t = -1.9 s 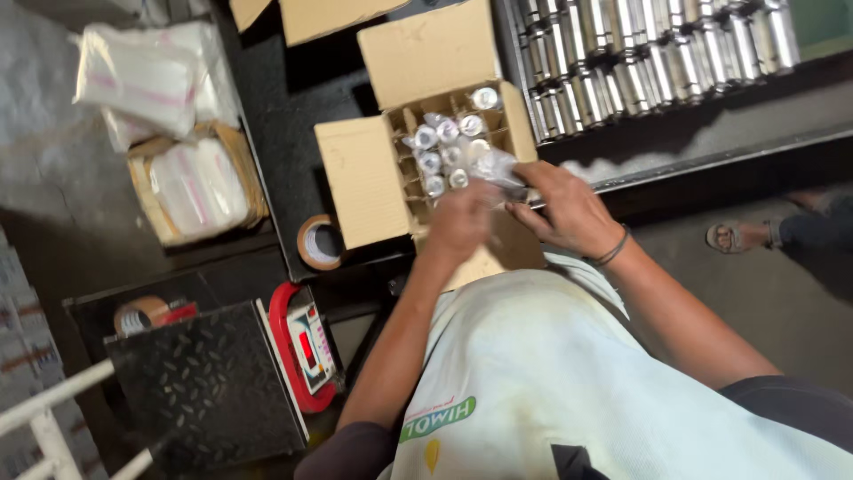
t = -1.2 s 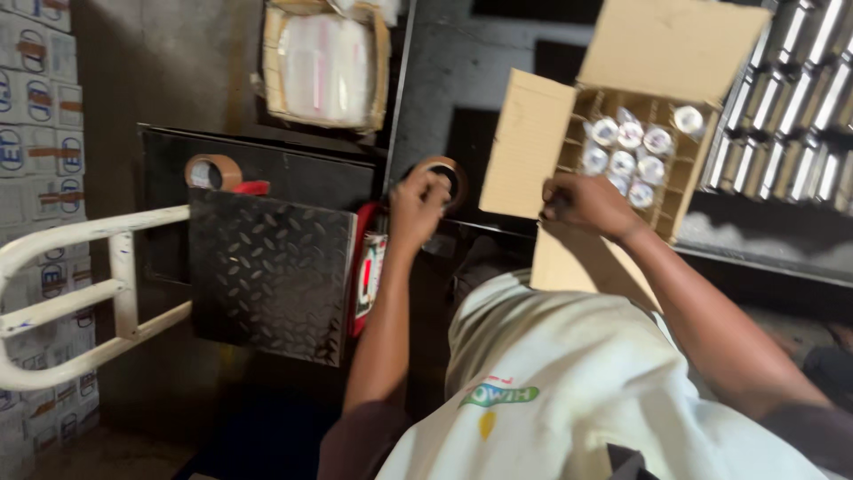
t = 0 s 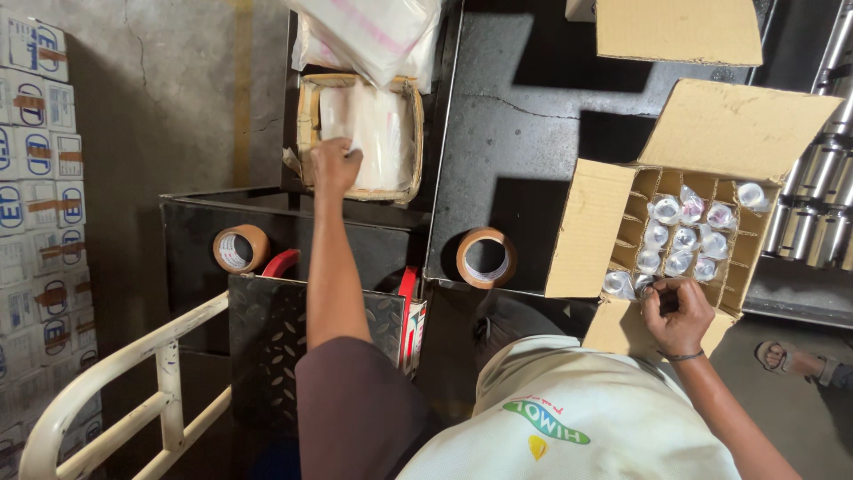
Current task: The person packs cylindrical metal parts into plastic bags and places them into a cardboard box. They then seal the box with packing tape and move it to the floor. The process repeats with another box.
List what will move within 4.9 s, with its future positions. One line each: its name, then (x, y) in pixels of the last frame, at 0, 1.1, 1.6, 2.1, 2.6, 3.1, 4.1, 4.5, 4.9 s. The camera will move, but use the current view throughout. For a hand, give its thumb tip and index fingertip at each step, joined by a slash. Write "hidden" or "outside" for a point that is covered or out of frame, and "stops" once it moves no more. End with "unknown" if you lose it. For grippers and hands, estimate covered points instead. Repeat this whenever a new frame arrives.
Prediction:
bundle of clear plastic bags with pink stripe: (367, 136) (698, 362) (691, 351) (687, 283) outside (696, 282) (675, 235) (587, 252) (595, 291)
left hand: (361, 150)/(357, 141) (654, 392)/(673, 320) (633, 339)/(658, 326) (707, 305)/(692, 286) (628, 246)/(643, 237) (739, 270)/(731, 284) (700, 262)/(683, 254) (636, 249)/(598, 240) (643, 275)/(628, 279)
right hand: (654, 290)/(662, 291) (755, 368)/(722, 316) (740, 368)/(717, 342) (746, 348)/(759, 315) outside (695, 318)/(693, 294) (735, 304)/(736, 298) (742, 274)/(753, 264) (714, 310)/(705, 289)

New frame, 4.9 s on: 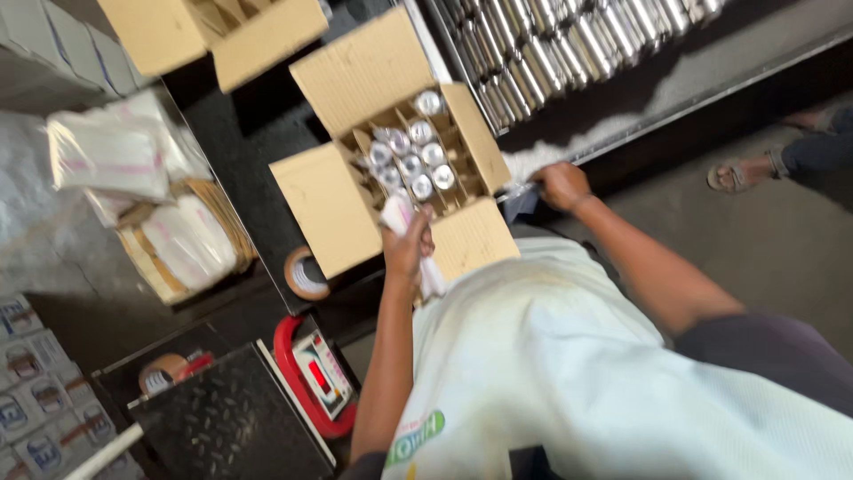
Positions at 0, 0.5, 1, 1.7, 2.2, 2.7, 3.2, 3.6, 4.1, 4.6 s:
bundle of clear plastic bags with pink stripe: (411, 243) (462, 190) (420, 205) (429, 222) (423, 228) (410, 222) (380, 207) (406, 205) (467, 208) (401, 278)
shiny metal cylinder: hidden hidden hidden hidden hidden hidden hidden (533, 73) (453, 185) (398, 207)
left hand: (428, 208)/(423, 217) (489, 197)/(487, 195) (437, 205)/(424, 198) (462, 224)/(464, 221) (450, 236)/(445, 234) (446, 217)/(416, 207) (401, 196)/(394, 195) (422, 187)/(415, 190) (475, 210)/(478, 200) (387, 256)/(395, 240)
right hand: (545, 192)/(530, 180) (525, 199)/(500, 187) (476, 191)/(477, 148) (457, 236)/(441, 204) (459, 240)/(432, 199) (449, 194)/(430, 171) (448, 181)/(447, 141) (537, 97)/(552, 109) (468, 187)/(461, 170) (406, 213)/(395, 199)

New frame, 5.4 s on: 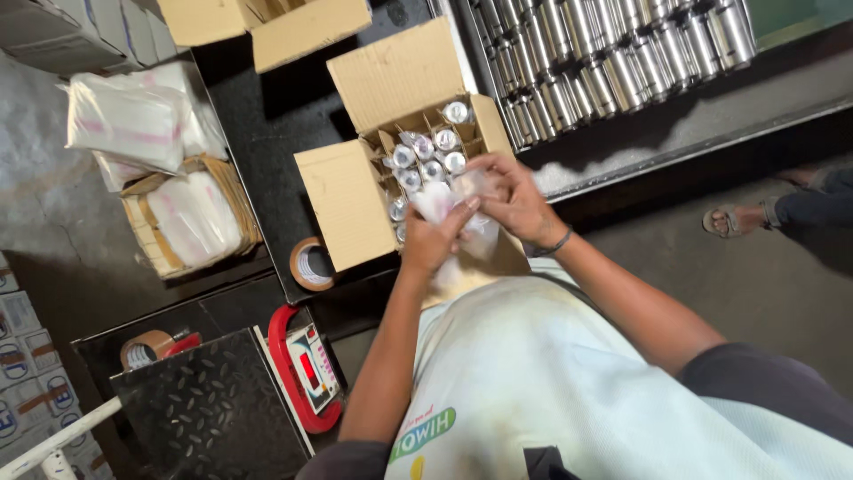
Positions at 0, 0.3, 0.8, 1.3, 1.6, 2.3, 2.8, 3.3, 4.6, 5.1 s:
bundle of clear plastic bags with pink stripe: (436, 220) (403, 213) (425, 225) (404, 271) (425, 245) (406, 195) (407, 229) (407, 268) (453, 201) (413, 271)
shiny metal cylinder: hidden (553, 102) (459, 214) (393, 178) hidden hidden hidden hidden hidden (391, 193)
shiny metal cylinder: hidden hidden hidden hidden hidden (573, 26) (434, 210) (378, 166) stops
shiny metal cylinder: hidden hidden hidden hidden hidden hidden hidden hidden (451, 189) (376, 152)
left hand: (457, 205)/(447, 205) (422, 196)/(409, 196) (427, 195)/(428, 185) (397, 246)/(401, 231) (400, 213)/(405, 199) (424, 182)/(411, 179) (391, 193)/(397, 192) (403, 239)/(403, 226) (448, 199)/(451, 192) (407, 241)/(410, 231)
right hand: (482, 203)/(482, 162) (547, 127)/(574, 121) (458, 197)/(445, 180) (391, 187)/(382, 172) (443, 177)/(438, 182) (564, 56)/(593, 67) (436, 193)/(425, 192) (389, 203)/(365, 172) (457, 205)/(446, 174) (387, 165)/(376, 131)

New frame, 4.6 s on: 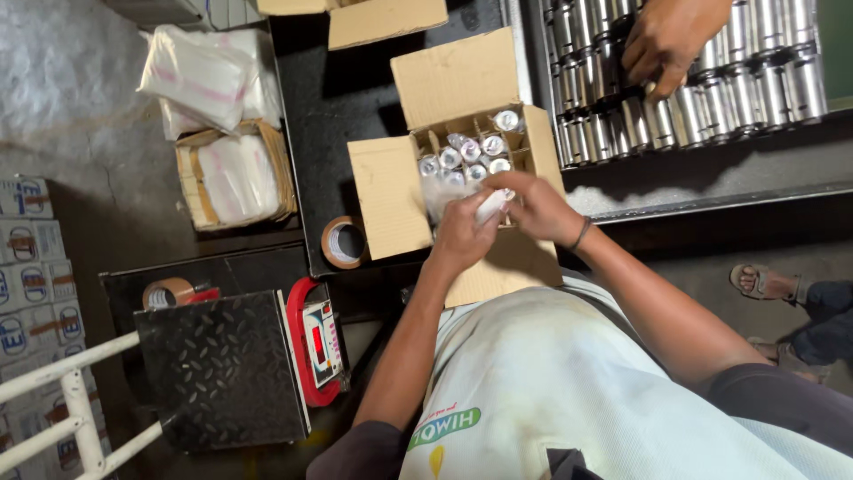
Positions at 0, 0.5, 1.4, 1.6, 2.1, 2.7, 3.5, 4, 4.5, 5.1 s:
bundle of clear plastic bags with pink stripe: (490, 208) (438, 269) (412, 222) (421, 245) (390, 269) (382, 334) (407, 327) (388, 246) (434, 187) (455, 226)
shiny metal cylinder: (496, 195) (425, 147) stops
clear plastic bag: hidden hidden (401, 136) (373, 122) (373, 122) (373, 122) (292, 225) (432, 162) (469, 183) (491, 207)
shiny metal cylinder: hidden hidden hidden hidden hidden hidden hidden hidden (622, 87) (495, 214)
left hand: (487, 205)/(490, 198) (437, 239)/(441, 230) (428, 190)/(422, 200) (421, 200)/(418, 206) (389, 228)/(385, 238) (378, 298)/(378, 304) (396, 290)/(396, 294) (398, 215)/(396, 225) (453, 186)/(442, 183) (463, 191)/(466, 187)
right hand: (494, 212)/(490, 180) (431, 162)/(427, 128) (522, 181)/(527, 145) (425, 180)/(442, 127) (449, 163)/(450, 159) (304, 170)/(306, 171) (304, 213)/(290, 205) (431, 193)/(427, 179) (590, 99)/(625, 76) (500, 206)/(491, 191)

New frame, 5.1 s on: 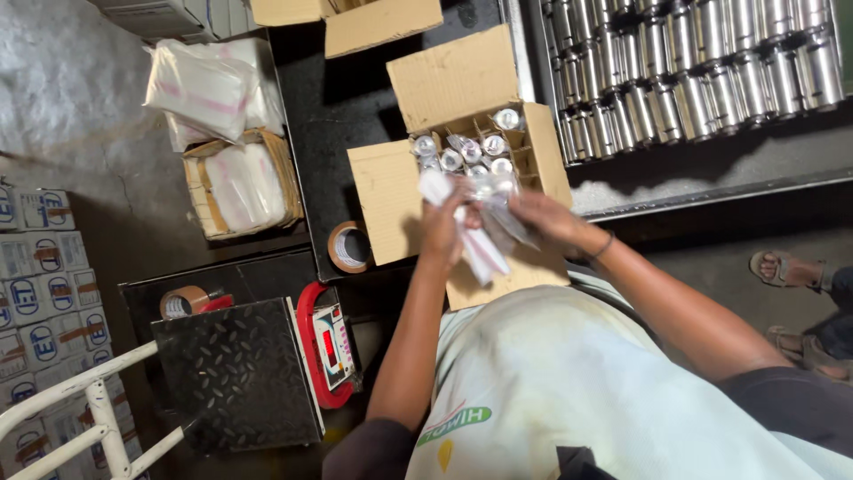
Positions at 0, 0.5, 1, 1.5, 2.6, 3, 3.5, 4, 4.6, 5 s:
bundle of clear plastic bags with pink stripe: (464, 227) (452, 263) (481, 242) (497, 215) (490, 193) (465, 236) (463, 241) (500, 194) (516, 208) (447, 258)
clear plastic bag: (500, 207) (453, 148) (446, 138) stops
shiny metal cylinder: (504, 213) (453, 148) (446, 138) stops
shiny metal cylinder: hidden hidden hidden hidden (604, 163) (519, 213) (469, 130) stops
shiny metal cylinder: hidden hidden hidden hidden hidden hidden hidden hidden (532, 197) (509, 218)
left hand: (470, 191)/(473, 187) (456, 231)/(469, 228) (463, 208)/(472, 197) (499, 187)/(504, 174) (510, 188)/(500, 189) (458, 187)/(469, 200) (463, 212)/(474, 203) (523, 203)/(514, 199) (528, 205)/(525, 188) (450, 218)/(451, 222)
right hand: (508, 205)/(499, 190) (443, 151)/(442, 122) (485, 204)/(495, 200) (553, 169)/(553, 177) (618, 161)/(607, 184) (519, 204)/(510, 185) (486, 196)/(492, 185) (565, 206)/(564, 164) (537, 215)/(544, 188) (513, 225)/(518, 199)

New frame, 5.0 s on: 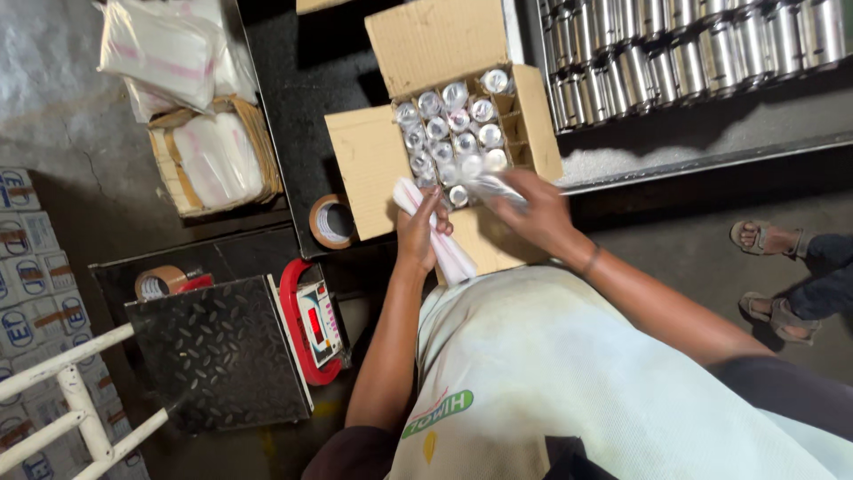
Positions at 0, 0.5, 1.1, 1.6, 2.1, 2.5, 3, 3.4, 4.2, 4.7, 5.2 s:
bundle of clear plastic bags with pink stripe: (433, 232) (468, 213) (459, 177) (496, 187) (447, 205) (455, 237) (489, 196) (504, 155) (529, 178) (437, 233) (428, 254)
shiny metal cylinder: (496, 189) hidden hidden hidden hidden (460, 195) stops
shiny metal cylinder: hidden hidden (654, 76) (530, 171) (542, 194) (485, 187) stops
shiny metal cylinder: hidden hidden hidden hidden hidden hidden hidden (582, 166) (542, 165) (462, 90) (477, 91)
left hand: (436, 190)/(437, 195) (469, 173)/(474, 165) (473, 178)/(460, 174) (513, 184)/(513, 175) (467, 176)/(470, 182) (467, 209)/(477, 206) (508, 169)/(507, 169) (513, 163)/(505, 148) (538, 184)/(540, 171) (444, 194)/(443, 196) (426, 216)/(425, 221)
right hand: (500, 197)/(505, 169) (528, 150)/(528, 165) (616, 108)/(645, 94) (531, 182)/(522, 160) (547, 200)/(532, 178) (511, 216)/(506, 174) (538, 177)/(539, 172) (551, 182)/(559, 151) (531, 189)/(521, 171) (451, 96)/(453, 75) (459, 93)/(462, 83)

